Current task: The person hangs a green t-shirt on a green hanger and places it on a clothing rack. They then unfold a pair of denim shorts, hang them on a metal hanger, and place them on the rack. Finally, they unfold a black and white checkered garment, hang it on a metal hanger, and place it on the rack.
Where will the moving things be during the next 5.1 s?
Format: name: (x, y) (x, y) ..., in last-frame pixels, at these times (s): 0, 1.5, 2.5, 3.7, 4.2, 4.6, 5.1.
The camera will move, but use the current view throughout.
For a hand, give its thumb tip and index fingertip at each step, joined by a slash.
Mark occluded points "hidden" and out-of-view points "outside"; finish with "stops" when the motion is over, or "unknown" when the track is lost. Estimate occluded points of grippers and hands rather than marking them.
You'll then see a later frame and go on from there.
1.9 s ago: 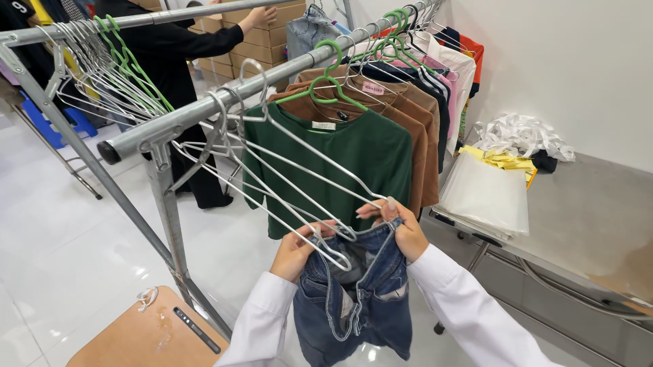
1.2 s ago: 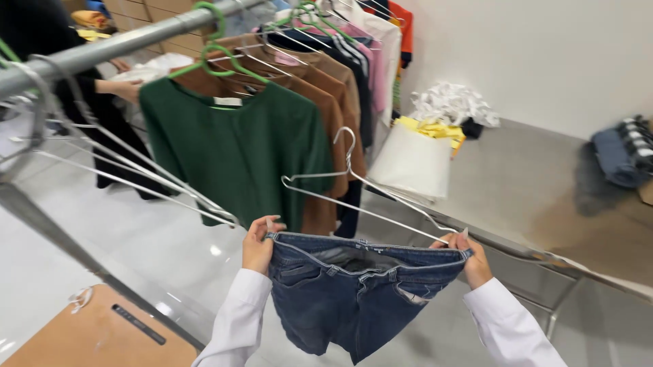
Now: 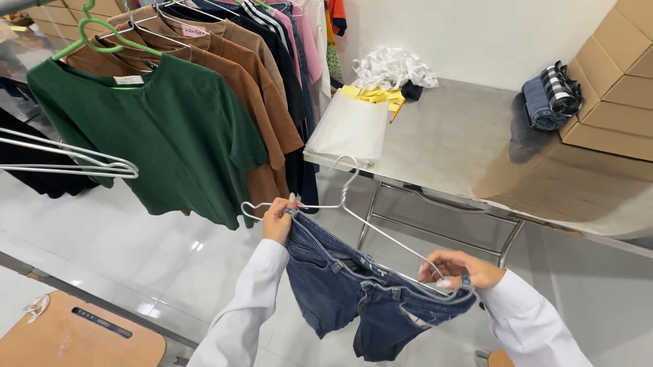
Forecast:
blue denim shorts: (365, 296) (381, 307) (386, 289) (350, 244) (341, 245) (335, 245) (329, 235)
metal wire hanger: (342, 209) (356, 213) (371, 206) (342, 177) (338, 180) (331, 174) (326, 169)
left hand: (296, 197)/(302, 203) (289, 210)/(295, 214) (302, 214)/(283, 218) (274, 186)/(250, 189) (270, 188)/(247, 192) (269, 189)/(238, 184) (262, 183)/(235, 181)
right hand: (442, 285)/(421, 269) (462, 273)/(449, 275) (472, 256)/(465, 261) (430, 225)/(430, 221) (436, 230)/(438, 227) (426, 215)/(429, 213) (416, 205)/(420, 202)

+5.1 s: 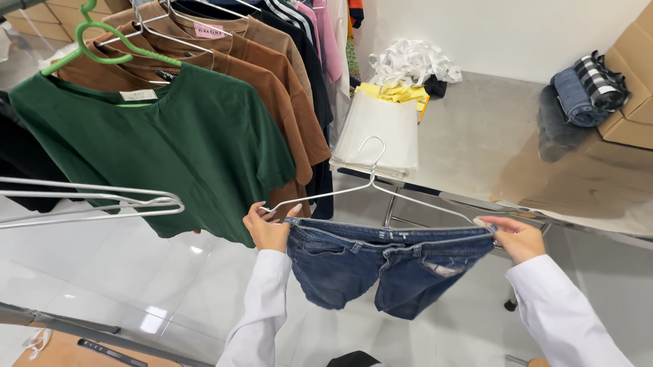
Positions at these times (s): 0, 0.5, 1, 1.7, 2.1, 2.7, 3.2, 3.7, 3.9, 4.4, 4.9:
blue denim shorts: (381, 263) (372, 257) (361, 258) (362, 265) (365, 268) (370, 270) (373, 273) (376, 274) (377, 276) (368, 269) (374, 264)
metal wire hanger: (371, 186) (385, 191) (370, 188) (364, 196) (367, 196) (378, 197) (383, 202) (392, 198) (396, 202) (374, 194) (378, 193)
left hand: (298, 205)/(264, 203) (298, 207)/(273, 206) (277, 198)/(259, 199) (274, 204)/(258, 206) (277, 202)/(262, 203) (286, 202)/(271, 203) (292, 202)/(276, 203) (296, 193)/(284, 195) (300, 195)/(290, 195) (283, 196)/(275, 198) (291, 193)/(282, 196)
right hand: (478, 225)/(481, 221) (477, 230)/(476, 219) (467, 224)/(461, 214) (474, 238)/(462, 226) (479, 244)/(468, 232) (480, 236)/(476, 228) (484, 252)/(476, 248) (484, 249)/(480, 253) (484, 250)/(474, 253) (481, 249)/(463, 238) (491, 248)/(469, 232)

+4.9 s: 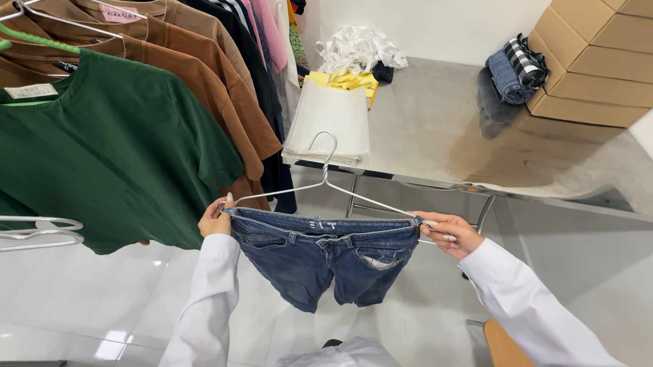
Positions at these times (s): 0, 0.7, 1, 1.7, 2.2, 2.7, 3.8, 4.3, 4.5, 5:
blue denim shorts: (326, 255) (330, 257) (329, 254) (332, 255) (332, 259) (334, 266) (332, 259) (327, 267) stops
metal wire hanger: (325, 183) (333, 183) (327, 178) (334, 183) (348, 184) (365, 207) (403, 193) (401, 187) stops
left hand: (237, 193)/(228, 197) (242, 191)/(232, 194) (239, 190)/(230, 193) (235, 195)/(230, 199) (240, 192)/(241, 196) (250, 199)/(253, 201) (309, 215)/(305, 207) (319, 236)/(321, 227) (315, 244)/(319, 234) (308, 248)/(314, 242)
right hand: (432, 225)/(413, 213) (433, 221)/(417, 211) (436, 218)/(416, 206) (437, 221)/(423, 211) (441, 216)/(433, 220) (402, 230)/(405, 235) (398, 179)/(399, 192) (396, 172)/(399, 182) (393, 166)/(395, 181) (395, 159)/(392, 180)

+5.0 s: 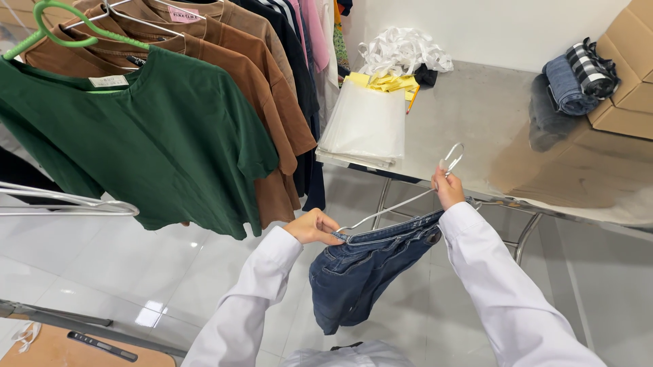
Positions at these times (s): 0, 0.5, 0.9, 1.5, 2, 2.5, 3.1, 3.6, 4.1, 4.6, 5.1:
blue denim shorts: (362, 268) (355, 268) (356, 262) (356, 257) (369, 249) (362, 255) (369, 256) (371, 259) (372, 268) (385, 260) (398, 254)
metal wire hanger: (437, 190) (439, 197) (443, 197) (442, 199) (437, 203) (438, 218) (434, 218) (436, 220) (443, 218) (453, 205) (469, 205)
left hand: (342, 243)/(348, 237) (351, 251)/(359, 241) (349, 230)/(354, 217) (336, 205)/(338, 218) (320, 189)/(325, 195) (321, 192)/(322, 208) (325, 206)/(320, 217) (327, 218)/(325, 226) (335, 216)/(337, 222) (344, 210)/(342, 206) (362, 195)/(357, 196)
right hand: (437, 163)/(432, 184) (439, 164)/(434, 192) (445, 166)/(438, 194) (445, 169)/(436, 197) (443, 175)/(430, 200) (448, 192)/(432, 214) (443, 193)/(430, 215) (444, 192)/(432, 216) (445, 187)/(435, 213) (450, 176)/(441, 199) (472, 175)/(457, 198)

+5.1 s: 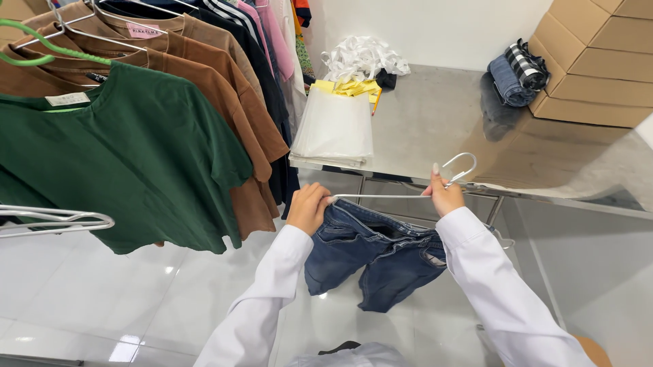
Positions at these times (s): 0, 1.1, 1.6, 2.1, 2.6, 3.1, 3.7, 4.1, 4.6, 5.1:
blue denim shorts: (373, 251) (363, 259) (342, 252) (290, 228) (197, 204) (120, 187) (132, 203) (141, 204) stops
metal wire hanger: (434, 197) (386, 200) (351, 183) (263, 148) (126, 102) (9, 53) outside outside stops
left hand: (333, 197)/(329, 199) (315, 194)/(309, 201) (280, 188)/(274, 194) (225, 171)/(182, 160) (155, 114)/(104, 99) (96, 93)/(42, 78) (114, 116)/(69, 105) (162, 146)/(116, 134) (209, 188)/(178, 176) (326, 169)/(332, 172)
right hand: (434, 169)/(423, 192) (422, 225)/(431, 234) (396, 199)/(400, 206) (323, 165)/(326, 174) (209, 117)/(215, 126) (129, 81)/(131, 91) (150, 69)/(141, 71) (237, 85)/(230, 87) (362, 150)/(354, 149) (508, 193)/(499, 190)

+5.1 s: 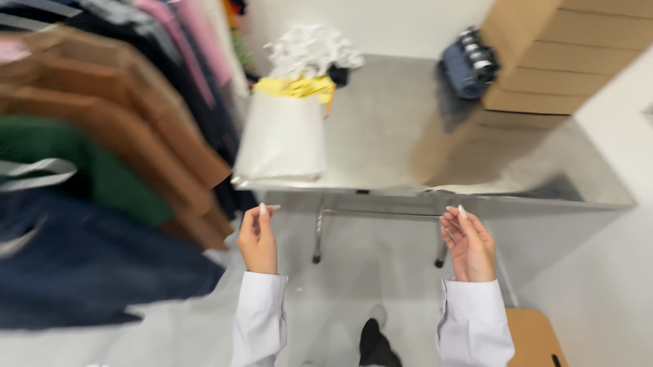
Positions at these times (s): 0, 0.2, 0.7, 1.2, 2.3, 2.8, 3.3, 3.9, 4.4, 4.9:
black and white checkered garment: (479, 55) (479, 55) (479, 55) (479, 55) (474, 58) (434, 115) (440, 165) (401, 187) (366, 221) (331, 229)
left hand: (264, 206)/(272, 208) (335, 171)/(342, 177) (407, 138)/(415, 149) (432, 111)/(440, 120) (434, 93)/(427, 96) (448, 98)/(421, 112) (431, 155)/(415, 156) (342, 194)/(335, 198) (283, 221)/(274, 218) (341, 229)/(333, 217)
right hand: (463, 215)/(454, 210) (509, 204)/(498, 201) (521, 170)/(513, 172) (507, 133)/(497, 146) (475, 85)/(491, 74) (454, 137)/(456, 111) (455, 158)/(457, 151) (461, 155)/(451, 154) (444, 189)/(448, 184) (355, 221)/(348, 210)

